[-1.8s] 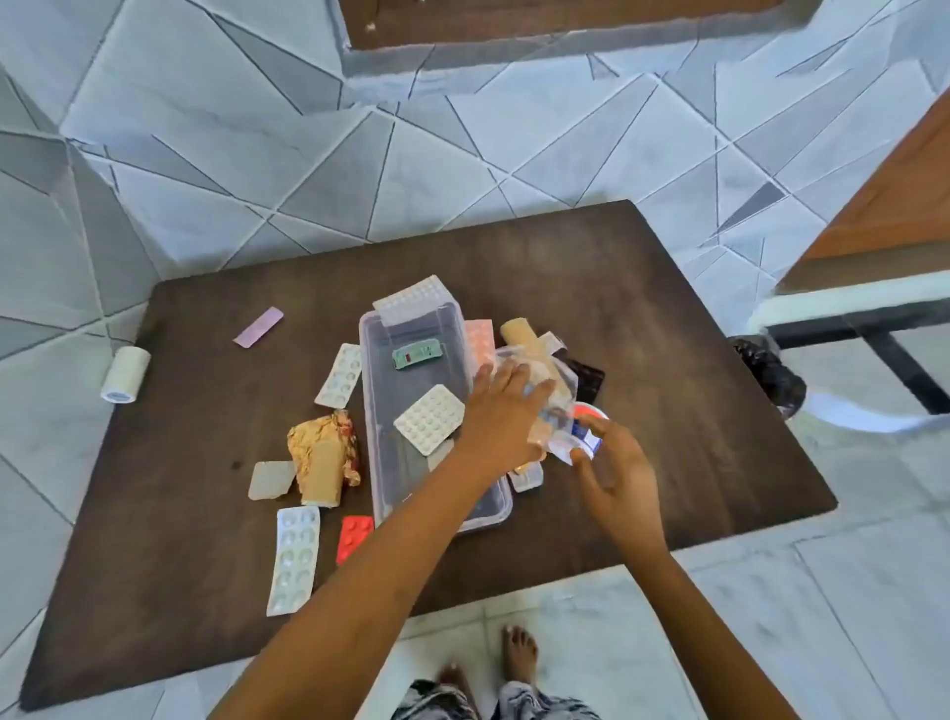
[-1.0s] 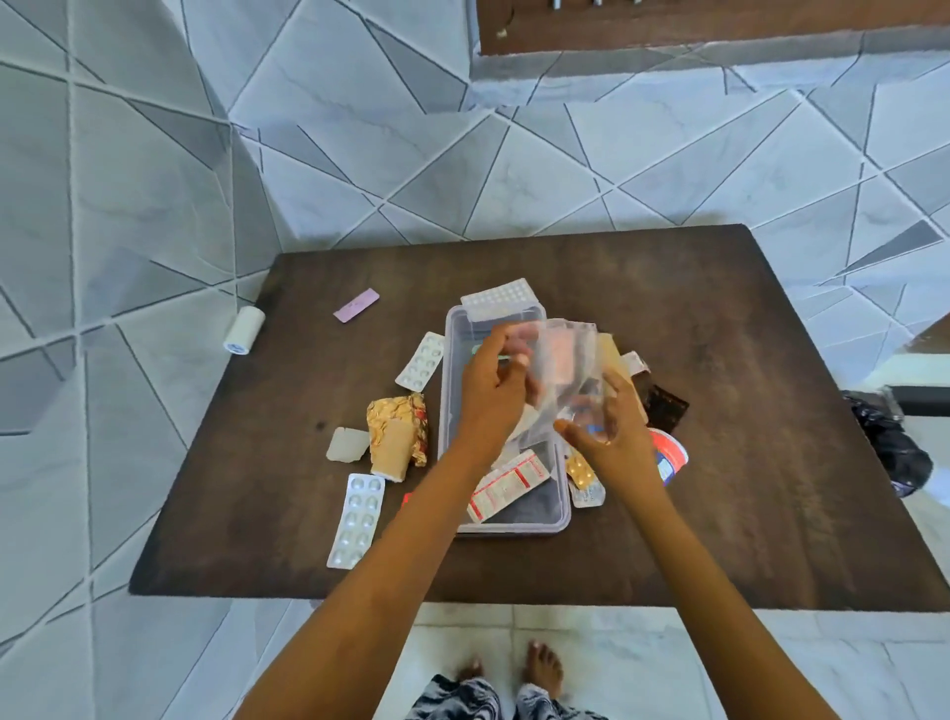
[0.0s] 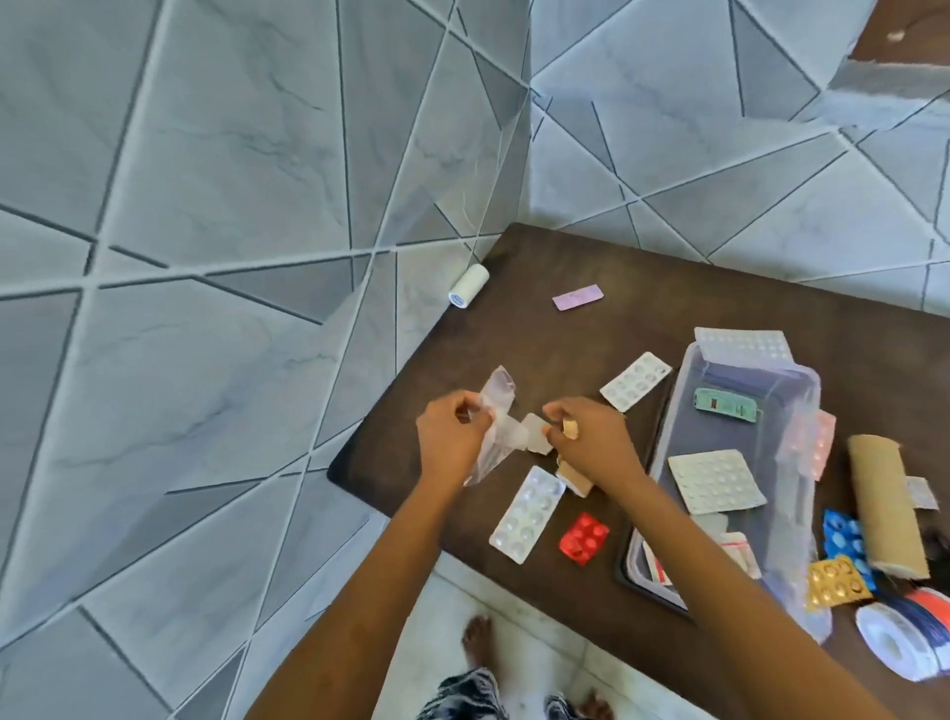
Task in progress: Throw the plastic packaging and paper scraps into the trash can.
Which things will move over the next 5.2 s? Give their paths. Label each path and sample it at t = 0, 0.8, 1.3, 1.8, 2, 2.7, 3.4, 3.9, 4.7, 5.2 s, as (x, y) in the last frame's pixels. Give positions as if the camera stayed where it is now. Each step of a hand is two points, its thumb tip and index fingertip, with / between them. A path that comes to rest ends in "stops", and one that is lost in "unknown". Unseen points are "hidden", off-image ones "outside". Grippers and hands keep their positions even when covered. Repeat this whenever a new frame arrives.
clear plastic wrapper: (499, 423) (498, 377) (861, 537) outside outside outside outside outside outside hidden
square paper scrap: (537, 434) (569, 390) (944, 545) outside outside outside outside hidden hidden hidden
left hand: (488, 406)/(486, 406) (498, 361)/(492, 354) (845, 518)/(860, 501) outside outside outside outside outside outside outside
right hand: (547, 425)/(547, 406) (568, 374)/(576, 362) outside outside outside outside outside outside outside outside

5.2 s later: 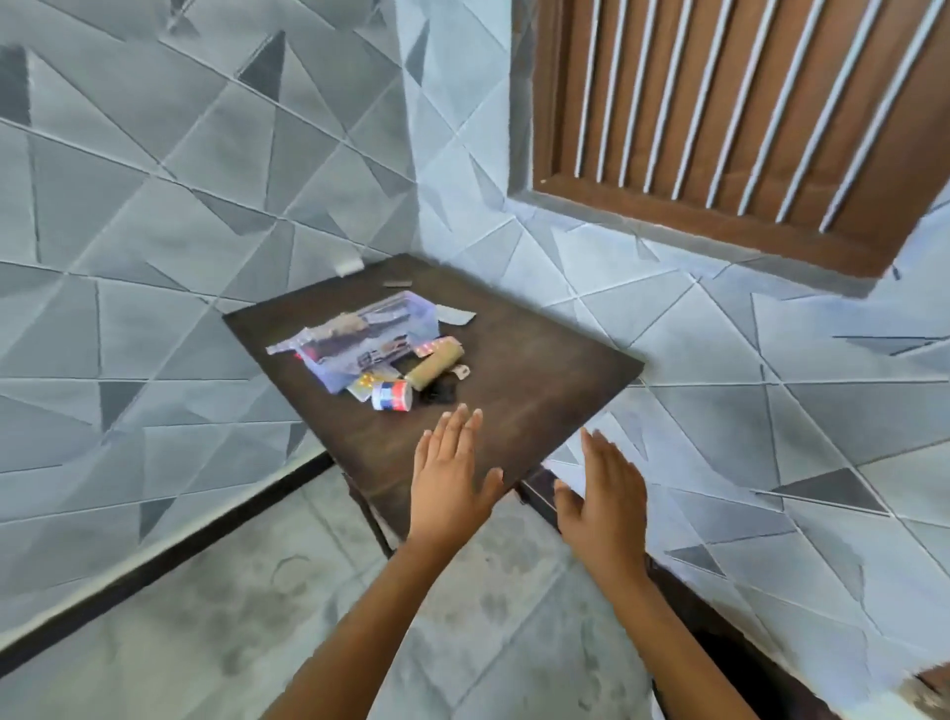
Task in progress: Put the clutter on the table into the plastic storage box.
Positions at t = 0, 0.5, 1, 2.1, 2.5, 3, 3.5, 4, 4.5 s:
long tan bandage roll: (433, 364) (433, 364) (433, 364) (437, 360) (426, 332) (341, 338) (354, 333) (339, 344) (339, 344)
red, blue and white tape spool: (392, 395) (392, 395) hidden (396, 390) (398, 365) (343, 339) (349, 350) stops
left hand: (500, 463)/(476, 405) (319, 378)/(300, 340) (329, 333)/(324, 306) (435, 362)/(442, 347) (424, 332)/(429, 322) (342, 335)/(361, 314) (341, 337)/(353, 339) (315, 316)/(324, 318) (309, 337)/(315, 331)
right hand: (561, 488)/(583, 438) (372, 403)/(394, 363) (363, 354)/(387, 328) (376, 388)/(419, 382) (378, 366)/(418, 357) (330, 342)/(362, 323) (342, 351)/(364, 339) (347, 335)/(362, 330) (364, 378)/(386, 377)

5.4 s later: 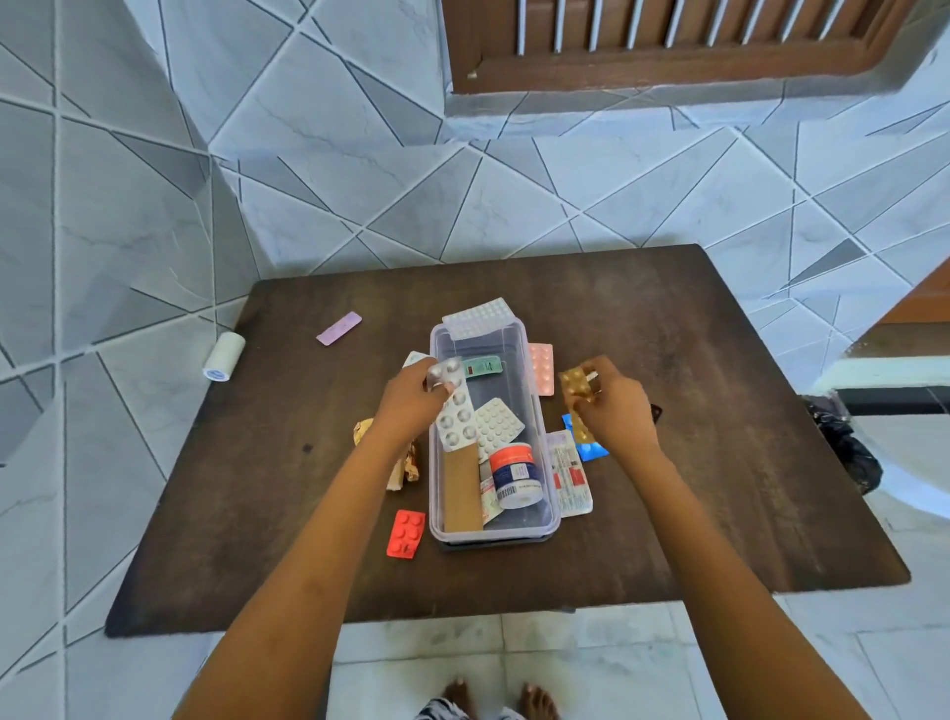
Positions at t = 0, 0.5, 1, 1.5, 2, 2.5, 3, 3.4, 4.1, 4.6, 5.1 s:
large silver blister pack: (453, 405) (467, 383) (465, 379) (462, 384) (462, 384) (462, 384) (462, 384) hidden hidden hidden hidden
gold blister pack: (577, 395) (533, 394) (497, 394) (509, 407) stops
short tan bandage roll: (396, 472) (397, 469) (397, 466) (397, 463) (355, 409) (428, 375) (449, 368) (467, 390) (457, 399) stops
crumpled orange packet: (378, 442) (378, 442) (378, 442) (401, 442) (385, 404) (494, 366) (476, 362) (487, 384) (502, 395) stops
small white sachet with red print: (598, 380) (598, 380) (598, 380) (598, 380) (598, 380) (598, 380) (598, 380) (598, 380) (599, 381) (591, 387) (455, 354)
black blister pack: (655, 414) (655, 414) (655, 414) (655, 414) (655, 414) (655, 414) (655, 414) (655, 414) (626, 413) (626, 424) (504, 356)
left hand: (447, 384)/(447, 368) (466, 374)/(469, 357) (451, 368)/(460, 341) (412, 451)/(376, 417) (372, 397)/(346, 366) (445, 361)/(433, 345) (448, 348)/(444, 340) (454, 366)/(460, 358) (591, 374)/(595, 369) (595, 375)/(599, 350) (440, 340)/(448, 332)
right hand: (578, 394)/(581, 377) (497, 372)/(489, 356) (493, 397)/(484, 366) (510, 416)/(516, 384) (412, 406)/(425, 378) (504, 366)/(511, 377) (486, 357)/(488, 353) (485, 385)/(492, 365) (633, 412)/(645, 392) (630, 422)/(647, 404) (509, 344)/(513, 330)

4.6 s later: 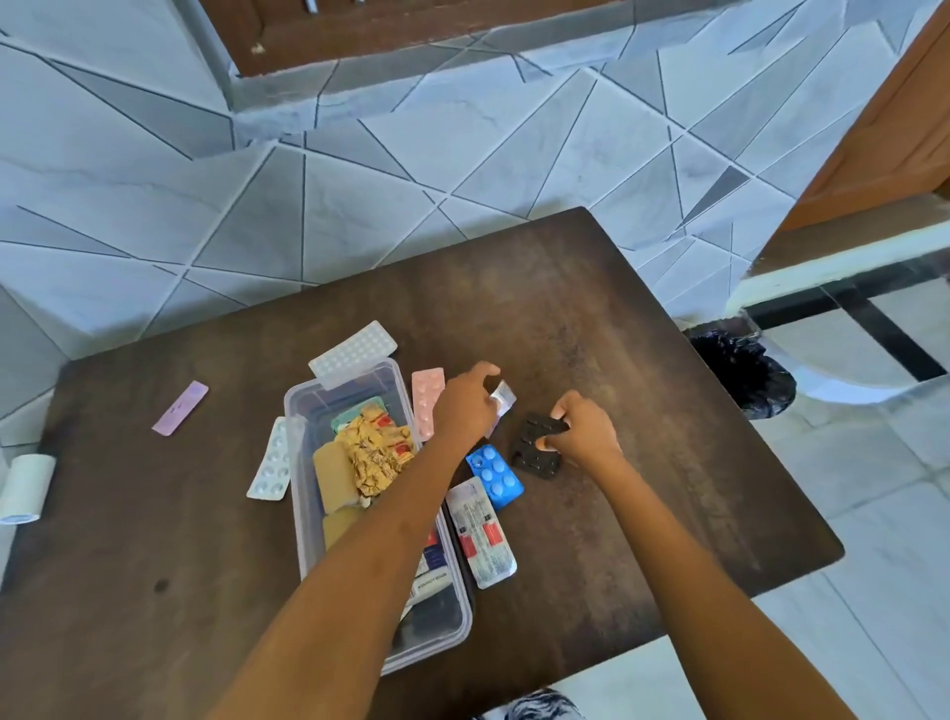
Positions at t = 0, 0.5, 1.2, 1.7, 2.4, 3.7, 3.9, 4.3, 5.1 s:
small white sachet with red print: (500, 401) (325, 412) (361, 427) (360, 415) stops
black blister pack: (540, 444) (376, 416) (387, 409) stops
red blister pack: (302, 669) (302, 669) (302, 669) (307, 673) (248, 594) (396, 495) (389, 513) stops
silver medicine strip with red labels: (481, 531) (481, 531) (481, 531) (480, 530) (456, 473) (415, 498) (400, 477) (409, 479) (409, 479)
blue blister pack: (494, 475) (494, 475) (494, 475) (494, 475) hidden (469, 479) (479, 470) (491, 471) (447, 397)
salmon pink blister pack: (427, 401) (427, 401) (427, 401) (427, 401) (427, 401) (427, 401) (427, 401) (437, 415) (380, 325)
left hand: (493, 401)/(494, 367) (289, 418)/(299, 403) (307, 437)/(325, 420) (301, 655)/(290, 628) (238, 590)/(265, 590) (366, 483)/(388, 470) (356, 458)/(379, 452) (437, 402)/(440, 368) (354, 317)/(375, 306)
right hand: (541, 446)/(557, 418) (375, 403)/(378, 382) (410, 426)/(400, 405) (473, 555)/(509, 525) (476, 500)/(467, 507) (450, 474)/(460, 463) (475, 479)/(488, 458) (482, 471)/(508, 439) (448, 384)/(453, 377)

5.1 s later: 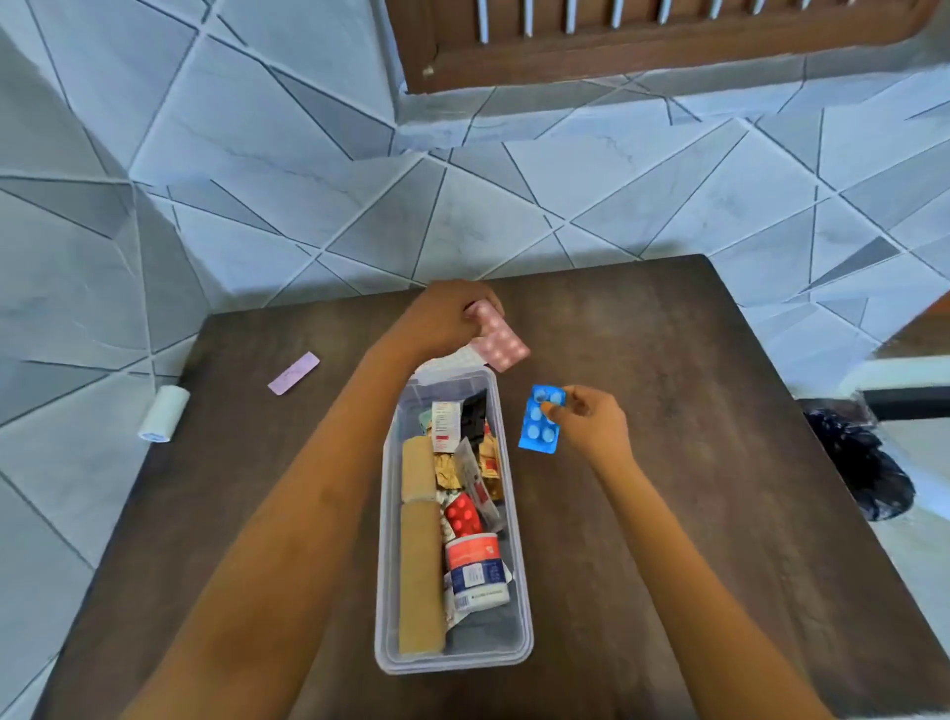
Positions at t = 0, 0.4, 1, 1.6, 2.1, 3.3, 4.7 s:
blue blister pack: (542, 419) (463, 423) (450, 436) stops
salmon pink blister pack: (497, 337) (431, 444) (421, 434) stops
white ten-pill blister pack: (363, 446) (363, 446) (363, 446) (375, 436) (372, 432) (416, 536) hidden
white blister pack with many small pills: (450, 364) (450, 364) (450, 364) (432, 361) (433, 343) (463, 466) (468, 472)
white gauze roll: (163, 413) (163, 413) (163, 413) (163, 413) (163, 413) (163, 413) (162, 393)
left hand: (477, 326)/(497, 319) (407, 420)/(423, 399) (376, 379)/(392, 378) (387, 435)/(371, 401) (375, 420)/(364, 397) (384, 476)/(407, 461) (176, 412)/(155, 388)
right hand: (546, 406)/(551, 400) (460, 412)/(467, 390) (455, 383)/(451, 375) (445, 373)/(439, 328) (429, 324)/(432, 316) (470, 445)/(486, 407) (280, 389)/(273, 371)

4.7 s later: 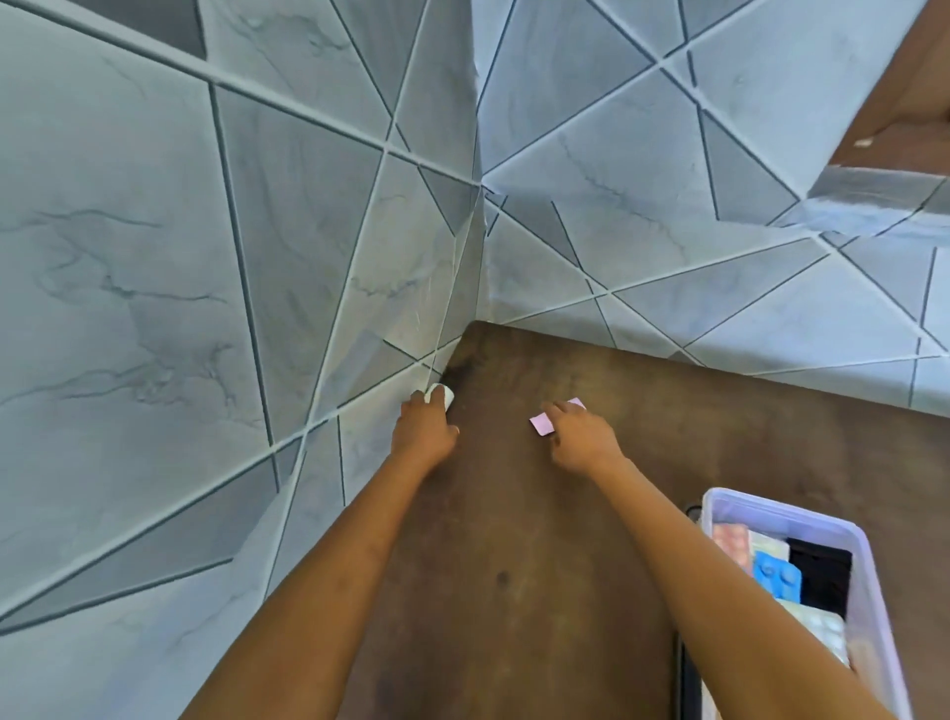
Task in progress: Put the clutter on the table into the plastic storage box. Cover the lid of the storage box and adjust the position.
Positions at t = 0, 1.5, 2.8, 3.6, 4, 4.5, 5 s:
white gauze roll: (439, 396) (898, 615) outside stops
small lilac-pink strip: (555, 417) (948, 682) outside stops
clear plastic storage box: (794, 616) (794, 616) outside (660, 658) (611, 640) (660, 633) (824, 714)
left hand: (454, 424)/(436, 390) (768, 558)/(783, 519) outside/(708, 647) (597, 667)/(588, 618) (561, 659)/(548, 620) (605, 650)/(593, 605) (760, 719)/(752, 655)
right hand: (560, 439)/(549, 413) (919, 653)/(909, 651) outside outside outside/(771, 710) outside outside

